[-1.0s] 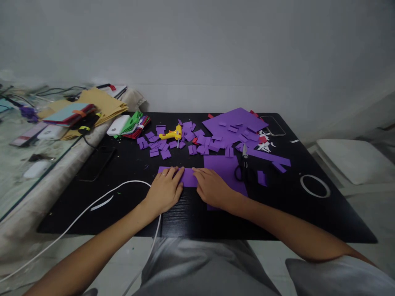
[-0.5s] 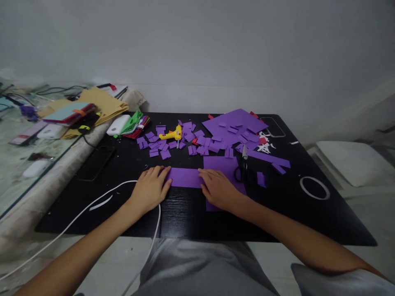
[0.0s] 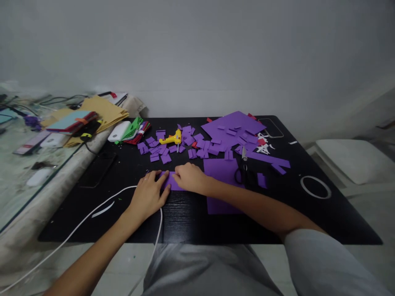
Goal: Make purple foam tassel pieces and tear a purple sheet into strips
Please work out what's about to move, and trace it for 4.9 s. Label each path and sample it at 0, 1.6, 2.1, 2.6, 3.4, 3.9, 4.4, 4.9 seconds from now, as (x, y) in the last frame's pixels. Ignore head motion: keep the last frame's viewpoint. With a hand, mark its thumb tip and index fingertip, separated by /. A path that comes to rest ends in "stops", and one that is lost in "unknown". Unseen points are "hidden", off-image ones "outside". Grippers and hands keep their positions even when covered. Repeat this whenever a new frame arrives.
right hand: (176, 174)/(179, 175) (203, 172)/(206, 176) (202, 173)/(205, 177) (202, 175)/(202, 174) (196, 185)/(193, 183) (184, 183)/(182, 181) (198, 179)/(194, 179) (206, 180)/(199, 177)

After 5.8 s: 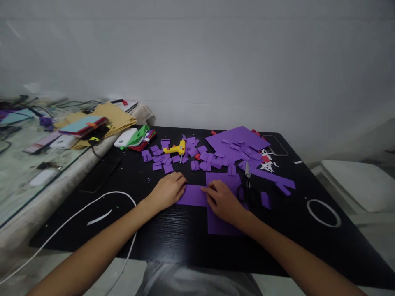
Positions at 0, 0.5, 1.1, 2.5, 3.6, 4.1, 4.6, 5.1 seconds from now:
purple sheet with center fold: (191, 196) (191, 195) (192, 195) (193, 200) (197, 192) (196, 201) (197, 202) (191, 196)
left hand: (185, 185)/(187, 184) (185, 188)/(190, 187) (180, 188)/(185, 187) (185, 188)/(184, 190) (170, 174)/(168, 176) (187, 188)/(187, 190) (188, 189)/(189, 191) (181, 184)/(181, 186)
right hand: (208, 194)/(201, 190) (208, 197)/(198, 191) (210, 194)/(206, 192) (208, 191)/(205, 187) (215, 186)/(215, 188) (209, 193)/(207, 195) (202, 190)/(199, 192) (221, 193)/(222, 195)

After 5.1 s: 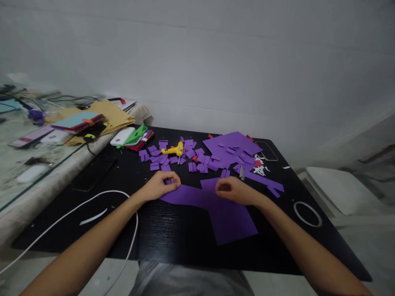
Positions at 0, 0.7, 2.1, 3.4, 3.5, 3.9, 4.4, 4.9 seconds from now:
purple sheet with center fold: (188, 197) (188, 200) (189, 199) (195, 184) (196, 184) (195, 191) (196, 200) (198, 200)
left hand: (178, 184)/(179, 186) (182, 188)/(182, 189) (179, 188)/(179, 189) (176, 176)/(178, 175) (176, 182)/(178, 178) (180, 181)/(178, 182) (185, 187)/(183, 187) (185, 188)/(186, 184)
right hand: (218, 194)/(218, 196) (190, 188)/(188, 185) (198, 191)/(196, 192) (209, 185)/(211, 185) (209, 186)/(211, 186) (209, 186)/(208, 193) (206, 203)/(200, 203) (206, 203)/(198, 197)

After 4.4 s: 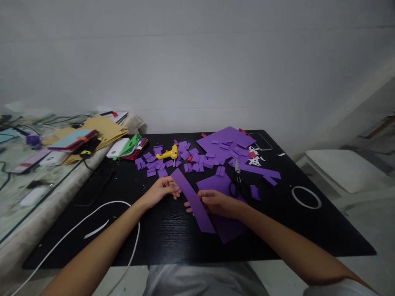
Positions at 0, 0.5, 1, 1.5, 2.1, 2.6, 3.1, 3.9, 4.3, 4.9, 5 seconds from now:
purple sheet with center fold: (193, 200) (195, 199) (193, 200) (193, 206) (196, 204) (193, 183) (194, 185) (201, 217) (203, 223) (185, 205) (187, 206)
left hand: (181, 188)/(180, 189) (181, 190)/(183, 186) (178, 188)/(180, 182) (167, 179)/(177, 182) (178, 187)/(173, 190) (175, 175)/(169, 178) (178, 182)/(177, 175) (180, 194)/(183, 194) (184, 193)/(186, 203) (174, 187)/(162, 193) (176, 192)/(172, 192)
right hand: (201, 201)/(197, 202) (201, 201)/(195, 197) (201, 204)/(194, 185) (200, 213)/(193, 188) (201, 213)/(193, 185) (206, 182)/(202, 178) (205, 185)/(205, 178) (205, 205)/(193, 206) (197, 211)/(191, 213) (200, 199)/(202, 209) (199, 201)/(201, 206)

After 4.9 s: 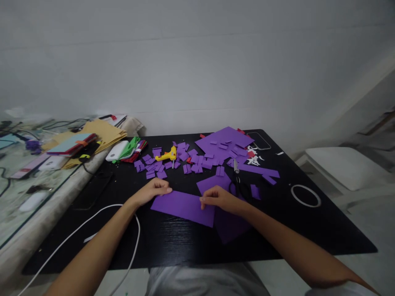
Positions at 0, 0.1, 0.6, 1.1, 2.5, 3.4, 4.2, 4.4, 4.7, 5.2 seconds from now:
purple sheet with center fold: (184, 206) (186, 208) (189, 214) (184, 223) (190, 186) (190, 185) (189, 184) (188, 183) (188, 180) (190, 172)
left hand: (172, 189)/(161, 195) (175, 194)/(171, 194) (178, 202)/(177, 206) (187, 208)/(184, 213) (168, 175)/(166, 181) (168, 177)/(167, 180) (166, 176)/(169, 174) stops
right hand: (198, 200)/(202, 210) (198, 203)/(200, 208) (196, 203)/(198, 204) (194, 207)/(195, 208) (211, 176)/(212, 179) (213, 178)/(212, 175) (214, 179)/(211, 174) (212, 178)/(211, 175) (210, 175)/(211, 176) (212, 172)/(214, 175)

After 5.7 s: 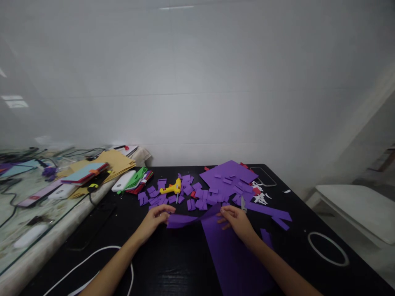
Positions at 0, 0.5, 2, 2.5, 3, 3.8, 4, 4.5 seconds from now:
purple sheet with center fold: (194, 219) (193, 217) hidden hidden (193, 224) (188, 265) (196, 271) (197, 277)

